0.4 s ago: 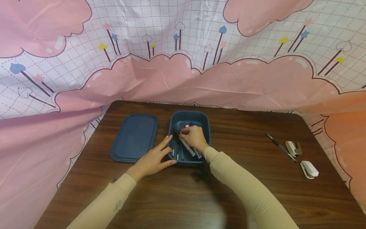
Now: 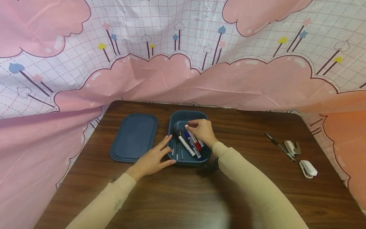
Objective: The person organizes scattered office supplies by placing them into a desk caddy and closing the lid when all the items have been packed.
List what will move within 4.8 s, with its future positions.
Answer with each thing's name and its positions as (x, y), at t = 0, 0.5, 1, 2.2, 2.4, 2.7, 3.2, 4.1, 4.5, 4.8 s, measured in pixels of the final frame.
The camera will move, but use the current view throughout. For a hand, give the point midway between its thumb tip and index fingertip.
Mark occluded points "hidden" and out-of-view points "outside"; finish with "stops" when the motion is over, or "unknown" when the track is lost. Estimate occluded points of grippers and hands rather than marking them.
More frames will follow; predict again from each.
right hand: (190, 125) (212, 108) (232, 103) (283, 120) (284, 124) (284, 133) (279, 138) stops

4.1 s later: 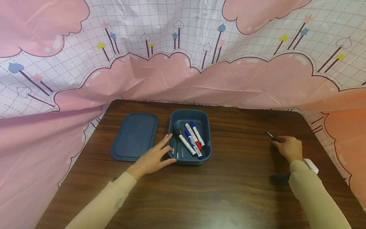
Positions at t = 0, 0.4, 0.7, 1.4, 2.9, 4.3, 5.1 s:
black pen: (278, 141) (278, 142) (278, 142) (276, 134) (218, 95) (188, 126) (186, 137)
right hand: (275, 139) (277, 139) (278, 138) (275, 130) (216, 91) (189, 123) (185, 133)

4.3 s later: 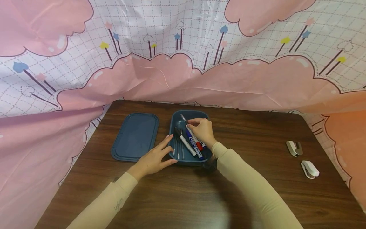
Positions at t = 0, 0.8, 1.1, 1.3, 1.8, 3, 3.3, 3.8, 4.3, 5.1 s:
black pen: (190, 127) (187, 138) stops
right hand: (190, 123) (186, 133) (186, 132) (186, 132) (186, 131) (211, 104) (222, 97) (252, 93) (293, 103) (303, 138)

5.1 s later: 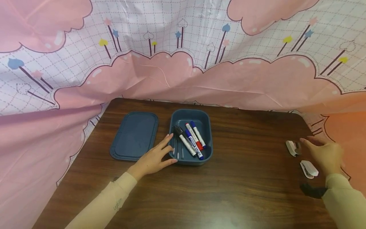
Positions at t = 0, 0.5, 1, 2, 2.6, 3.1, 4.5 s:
small white stapler: (309, 169) (309, 169) (310, 170) (310, 168) (309, 160) (296, 141) (211, 109)
right hand: (303, 138) (309, 158) (308, 164) (309, 163) (307, 154) (293, 136) (210, 105)

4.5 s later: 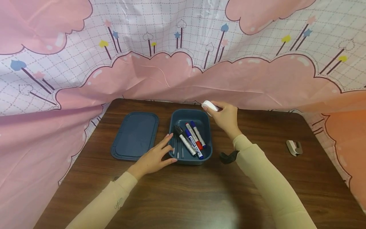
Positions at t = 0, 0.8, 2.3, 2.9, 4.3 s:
small white stapler: (210, 108) (193, 125) (184, 138) stops
right hand: (209, 104) (191, 123) (185, 129) (186, 127) (212, 107)

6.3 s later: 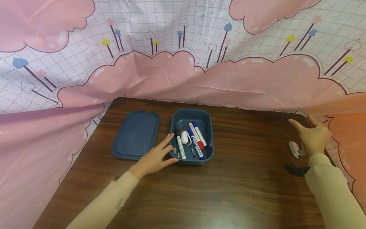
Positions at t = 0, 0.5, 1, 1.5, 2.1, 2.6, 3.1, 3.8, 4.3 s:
small beige and brown stapler: (297, 149) (297, 149) (297, 149) (295, 147) (295, 148) (294, 143) (279, 126) (250, 110) (226, 106)
right hand: (299, 117) (303, 130) (300, 139) (294, 140) (295, 140) (293, 135) (278, 119) (248, 102) (224, 98)

